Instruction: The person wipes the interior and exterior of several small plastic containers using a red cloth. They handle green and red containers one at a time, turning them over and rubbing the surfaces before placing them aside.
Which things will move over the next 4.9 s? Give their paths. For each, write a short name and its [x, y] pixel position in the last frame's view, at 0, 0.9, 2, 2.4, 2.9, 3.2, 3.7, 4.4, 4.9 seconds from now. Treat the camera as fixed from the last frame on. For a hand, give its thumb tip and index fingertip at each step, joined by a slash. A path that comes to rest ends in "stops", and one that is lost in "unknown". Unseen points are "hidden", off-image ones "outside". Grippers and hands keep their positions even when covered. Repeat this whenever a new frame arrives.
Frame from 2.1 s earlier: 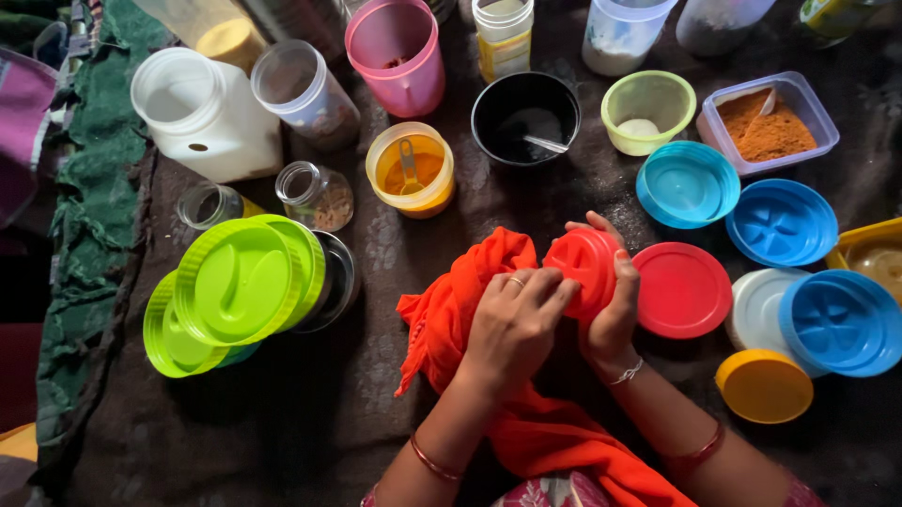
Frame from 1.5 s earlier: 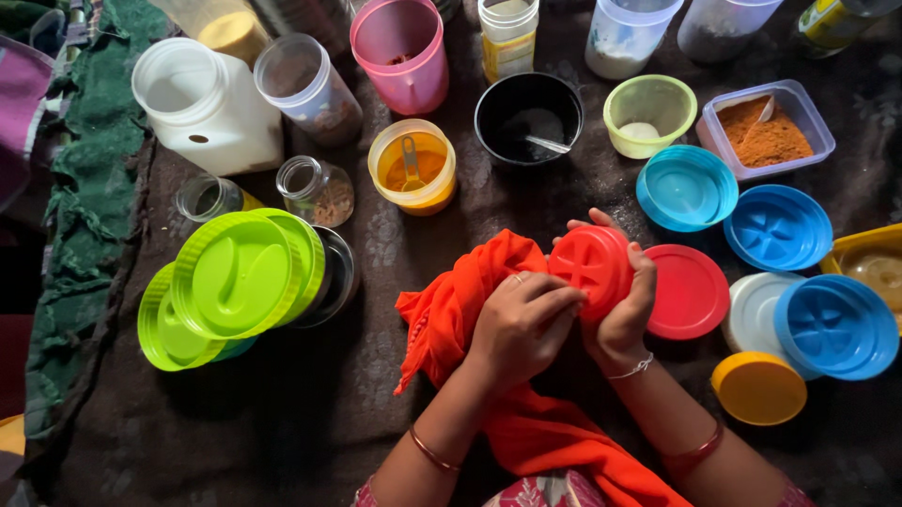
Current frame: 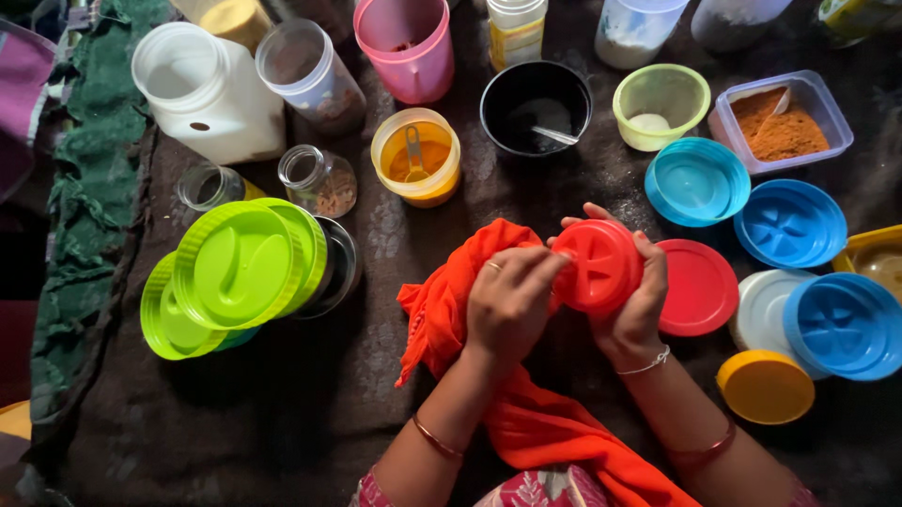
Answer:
small red lid with cross pattern: [596, 266] [588, 270] [582, 278] [576, 281] [571, 287] [574, 292] [574, 286] [583, 284] [598, 268]
left hand: [547, 270]/[560, 250] [551, 280]/[567, 255] [559, 287]/[574, 267] [564, 296]/[585, 274] [539, 259]/[537, 250] [551, 270]/[545, 256] [588, 297]/[577, 267] [607, 314]/[604, 289] [582, 321]/[582, 308]
right hand: [642, 234]/[587, 207] [628, 234]/[571, 213] [611, 238]/[553, 225] [602, 243]/[545, 229] [596, 244]/[543, 233] [593, 251]/[540, 239] [592, 252]/[541, 239] [598, 242]/[539, 233] [652, 219]/[582, 208]

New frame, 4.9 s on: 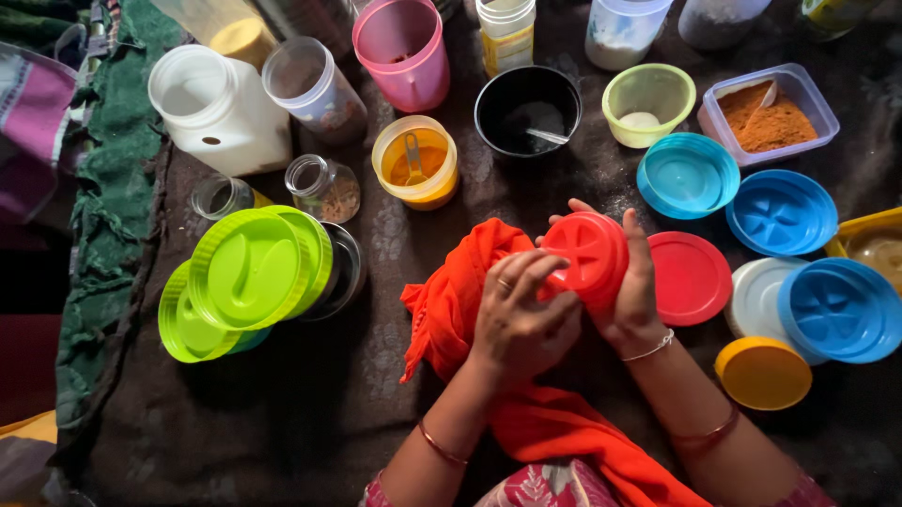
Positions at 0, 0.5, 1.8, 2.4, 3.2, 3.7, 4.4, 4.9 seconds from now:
small red lid with cross pattern: [585, 259] [588, 269] [523, 276] [378, 228] [388, 251] stops
orange-red cloth: [471, 331] [464, 337] [443, 363] [460, 343] [480, 362] [508, 374] [504, 375] [497, 361]
wide flat red lid: [681, 279] [681, 279] [681, 279] [681, 279] [681, 279] [681, 279] [616, 256] [701, 262]
left hand: [573, 312]/[572, 300] [529, 283]/[537, 260] [504, 299]/[491, 271] [365, 272]/[357, 267] [466, 286]/[449, 256] [514, 302]/[499, 280] [491, 291]/[484, 280] [456, 274]/[447, 271]
right hand: [637, 212]/[571, 204] [632, 225]/[562, 213] [607, 257]/[544, 231] [503, 313]/[499, 267] [518, 325]/[514, 290] [605, 312]/[646, 238] [585, 275]/[626, 204] [783, 273]/[711, 215]

